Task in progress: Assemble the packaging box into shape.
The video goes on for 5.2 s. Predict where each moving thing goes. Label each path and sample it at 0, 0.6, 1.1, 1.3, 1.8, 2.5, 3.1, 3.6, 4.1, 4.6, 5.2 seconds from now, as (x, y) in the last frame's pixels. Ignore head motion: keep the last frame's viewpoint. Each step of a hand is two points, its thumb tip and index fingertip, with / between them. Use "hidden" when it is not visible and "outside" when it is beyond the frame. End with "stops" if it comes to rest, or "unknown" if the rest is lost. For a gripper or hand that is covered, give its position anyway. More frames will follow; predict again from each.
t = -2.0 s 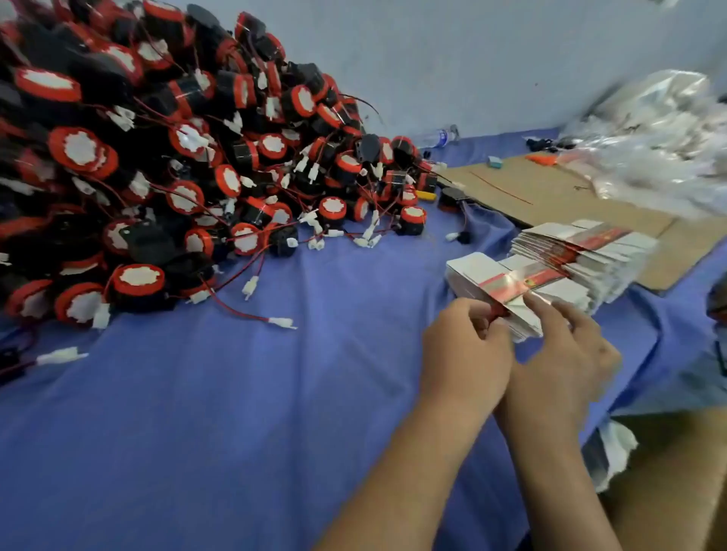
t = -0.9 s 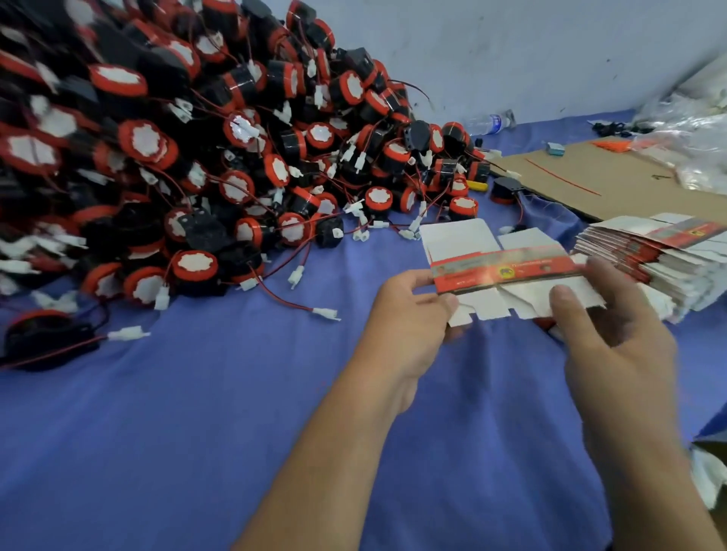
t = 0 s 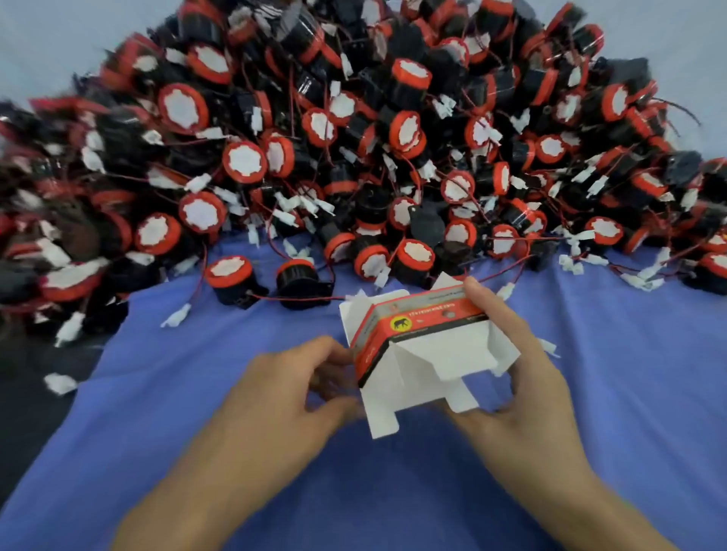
red and white packaging box: (423, 341) (400, 349) (418, 357) (415, 369) (416, 372) (412, 346) (415, 342) (412, 354) (413, 387) (413, 347) (418, 397)
left hand: (370, 400)/(370, 373) (398, 363)/(381, 293) (380, 342)/(396, 306) (391, 358)/(422, 321) (398, 346)/(390, 311) (381, 304)/(391, 254) (399, 299)/(421, 292) (391, 295)/(407, 272) (443, 375)/(455, 325) (435, 479)/(444, 282) (330, 300)/(337, 275)
right hand: (420, 386)/(465, 290) (419, 354)/(414, 273) (428, 351)/(423, 283) (448, 339)/(431, 287) (455, 328)/(464, 324) (439, 310)/(439, 272) (436, 310)/(422, 284) (448, 295)/(437, 296) (455, 297)/(430, 300) (441, 390)/(463, 277) (501, 301)/(463, 292)

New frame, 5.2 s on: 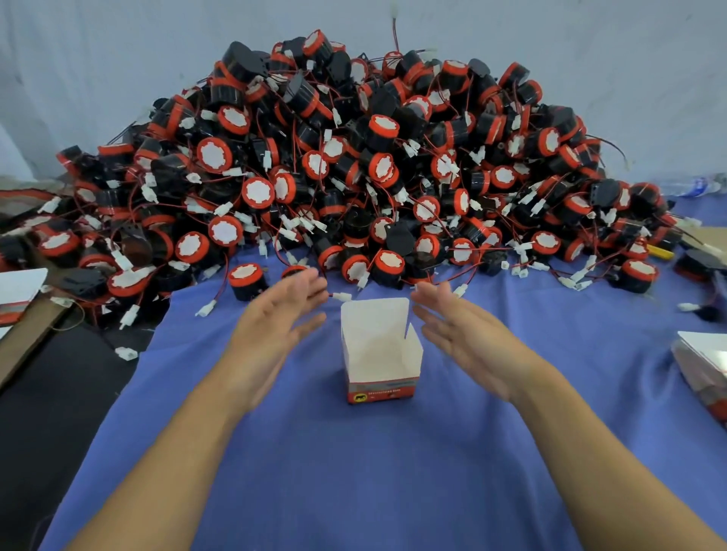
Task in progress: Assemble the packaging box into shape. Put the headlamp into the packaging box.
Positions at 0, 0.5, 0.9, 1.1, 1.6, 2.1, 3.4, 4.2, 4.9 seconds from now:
red and black headlamp: (389, 267) (389, 259) (390, 252) (386, 224) (381, 315) (371, 350) (376, 364) stops
left hand: (315, 288)/(321, 273) (383, 285)/(382, 280) (388, 272)/(380, 249) (389, 246)/(373, 212) (387, 345)/(368, 296) (364, 370)/(361, 333) (368, 355)/(375, 344) (373, 362)/(351, 315) (342, 357)/(364, 313)
right hand: (429, 290)/(415, 288) (388, 295)/(381, 264) (404, 275)/(403, 249) (413, 239)/(401, 218) (428, 279)/(433, 252) (415, 325)/(389, 317) (404, 354)/(396, 346) (377, 353)/(390, 350) (378, 354)/(382, 342)

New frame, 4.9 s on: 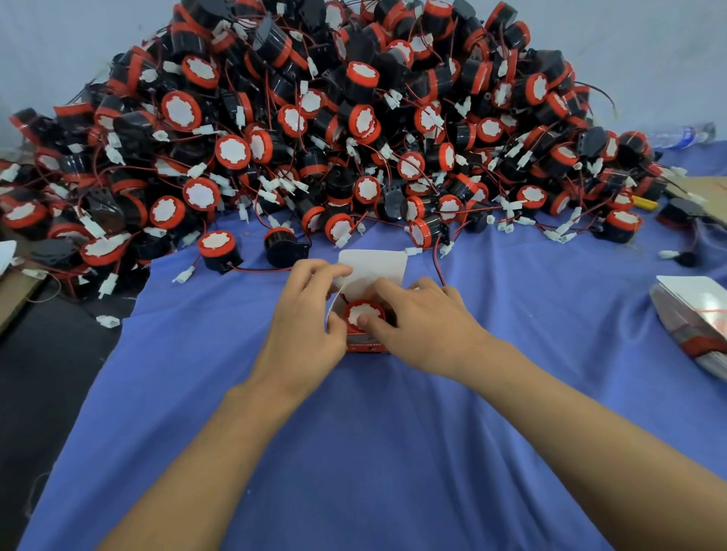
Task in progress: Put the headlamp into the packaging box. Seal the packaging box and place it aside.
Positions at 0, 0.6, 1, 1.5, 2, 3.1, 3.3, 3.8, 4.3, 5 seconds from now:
red and white packaging box: (368, 318) (365, 319) (363, 320) (363, 318) (364, 319) (363, 323) (363, 323) (362, 322) (359, 320) (386, 309)
left hand: (328, 314)/(348, 269) (328, 317)/(347, 278) (340, 302)/(333, 309) (341, 312)/(333, 329) (344, 327)/(337, 338) (348, 343)/(351, 312) (342, 338)/(351, 304) (342, 338)/(348, 312) (341, 334)/(341, 311) (374, 321)/(373, 309)
right hand: (364, 309)/(368, 298) (361, 309)/(365, 299) (360, 310)/(367, 303) (360, 316)/(370, 311) (368, 318)/(385, 295) (381, 334)/(382, 316) (381, 330)/(375, 300) (379, 325)/(372, 315) (384, 338)/(380, 315) (409, 350)/(410, 294)

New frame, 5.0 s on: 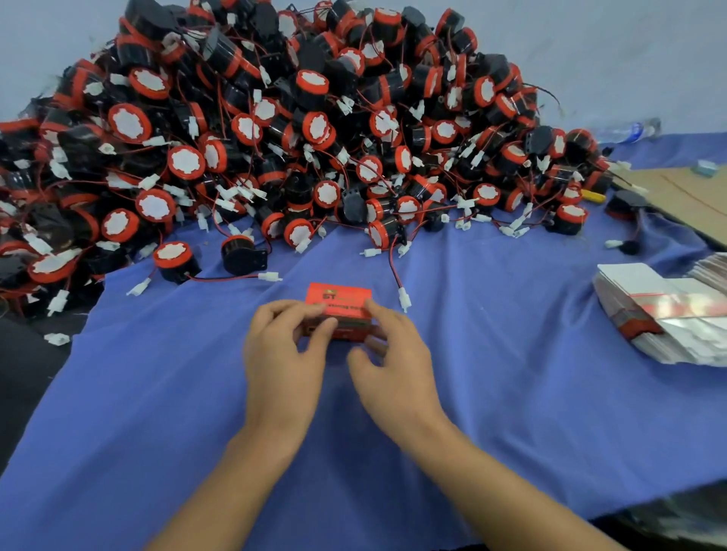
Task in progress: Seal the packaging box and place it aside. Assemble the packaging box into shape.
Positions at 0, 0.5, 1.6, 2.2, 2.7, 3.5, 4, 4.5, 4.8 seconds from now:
red and white packaging box: (338, 310) (545, 219) (558, 242) stops
red and white packaging box: (672, 302) (672, 302) (694, 299) (605, 269) (335, 281) (293, 322) (282, 305) (295, 352) (297, 358)
left hand: (326, 322)/(324, 310) (520, 233)/(536, 215) (663, 319)/(645, 320) (520, 267)/(530, 267) (270, 302)/(285, 283) (272, 349)/(284, 331) (227, 313)/(230, 279) (247, 318)/(259, 294) (266, 334)/(249, 301)
right hand: (360, 349)/(357, 294) (526, 243)/(551, 213) (682, 327)/(669, 332) (669, 293)/(643, 270) (366, 309)/(376, 256) (320, 357)/(319, 287) (304, 337)/(320, 279) (318, 323)/(318, 301) (317, 342)/(334, 298)

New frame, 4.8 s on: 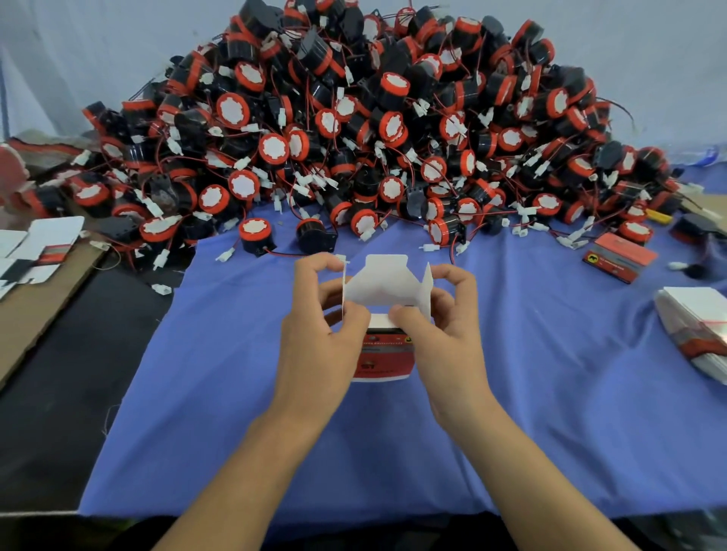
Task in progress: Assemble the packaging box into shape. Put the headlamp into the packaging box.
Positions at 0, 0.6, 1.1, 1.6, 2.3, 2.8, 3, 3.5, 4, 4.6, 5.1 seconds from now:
red and white packaging box: (384, 324) (385, 324) (388, 334) (391, 333) (393, 371) (387, 321) (391, 327) (390, 356) stops
red and black headlamp: (314, 235) (314, 235) (314, 235) (314, 235) (314, 235) (314, 235) (314, 235) (314, 235) (317, 238) (327, 213) (401, 294)
left hand: (354, 302)/(350, 270) (369, 303)/(371, 264) (371, 321)/(394, 309) (380, 317)/(394, 280) (410, 355)/(419, 314) (385, 349)/(347, 289) (359, 368)/(370, 302) (323, 373)/(350, 304) (305, 217)/(300, 220) (333, 221)/(314, 193) (406, 321)/(415, 257)
right hand: (398, 314)/(417, 278) (410, 310)/(411, 272) (405, 325)/(396, 302) (414, 315)/(399, 299) (435, 299)/(393, 330) (416, 304)/(426, 263) (401, 340)/(407, 284) (459, 287)/(403, 289) (346, 210)/(344, 218) (358, 216)/(347, 203) (423, 259)/(404, 255)

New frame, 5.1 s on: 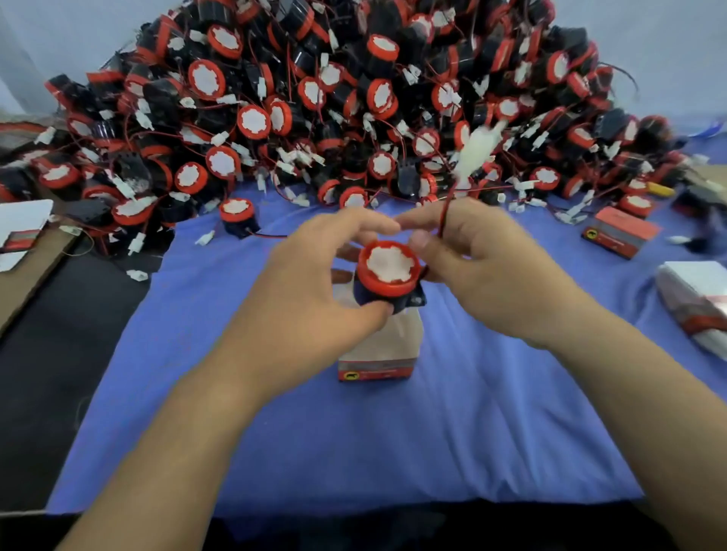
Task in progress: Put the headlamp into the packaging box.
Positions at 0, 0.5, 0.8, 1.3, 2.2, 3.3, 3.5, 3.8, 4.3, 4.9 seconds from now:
red and white packaging box: (381, 347) (381, 347) (376, 332) (376, 331) (357, 326) (360, 328) (360, 331) (360, 328) (359, 327) (366, 330)
red and black headlamp: (389, 274) (364, 322) (374, 336) (374, 335) (349, 339) (362, 345) (363, 347) (364, 345) (365, 342) (366, 338)
left hand: (393, 303)/(402, 231) (358, 340)/(374, 306) (358, 344)/(376, 334) (330, 376)/(376, 347) (309, 408)/(369, 354) (315, 398)/(338, 367) (318, 389)/(336, 363) (321, 387)/(335, 364) (319, 393)/(338, 350) (337, 362)/(360, 338)
right hand: (412, 235)/(391, 231) (398, 276)/(407, 287) (406, 296)/(408, 291) (395, 280)/(396, 279) (364, 309)/(355, 313) (359, 338)/(343, 346) (338, 354)/(344, 356) (338, 339)/(351, 364) (343, 346)/(343, 367) (403, 322)/(399, 299)

